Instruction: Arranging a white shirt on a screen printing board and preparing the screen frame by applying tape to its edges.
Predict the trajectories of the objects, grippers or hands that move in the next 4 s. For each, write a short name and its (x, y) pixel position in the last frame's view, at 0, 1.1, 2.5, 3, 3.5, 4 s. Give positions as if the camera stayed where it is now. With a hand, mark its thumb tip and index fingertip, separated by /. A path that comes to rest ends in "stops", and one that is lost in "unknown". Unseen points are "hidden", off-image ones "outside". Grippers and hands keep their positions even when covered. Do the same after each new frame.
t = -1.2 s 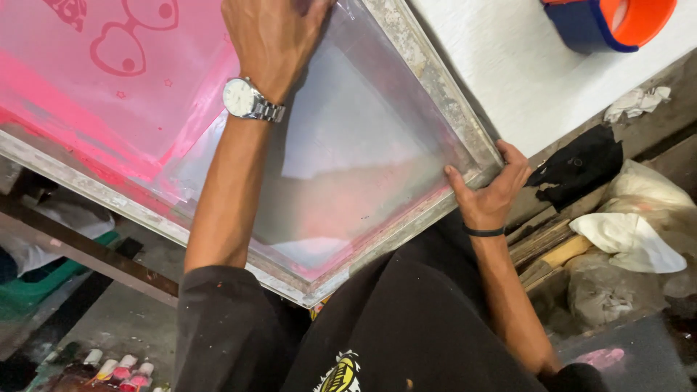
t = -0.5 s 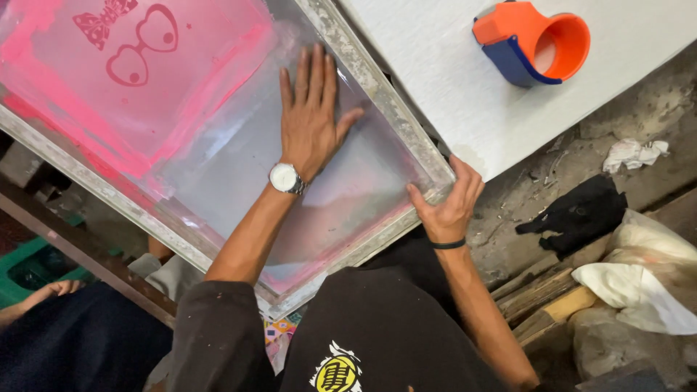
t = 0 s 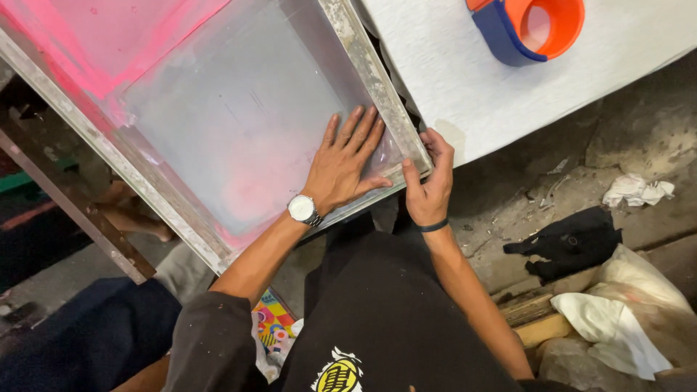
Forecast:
orange and blue tape dispenser: (525, 26) (434, 135) (381, 240) (411, 305) (504, 327) hidden
strip of clear tape: hidden hidden (270, 114) (270, 387) hidden outside
left hand: (396, 187)/(381, 119) outside/(248, 346) (198, 4)/(186, 20) outside unknown
right hand: (406, 160)/(431, 132) (353, 342)/(369, 327) (365, 283)/(390, 263) (408, 320)/(441, 350) (474, 265)/(509, 271) outside

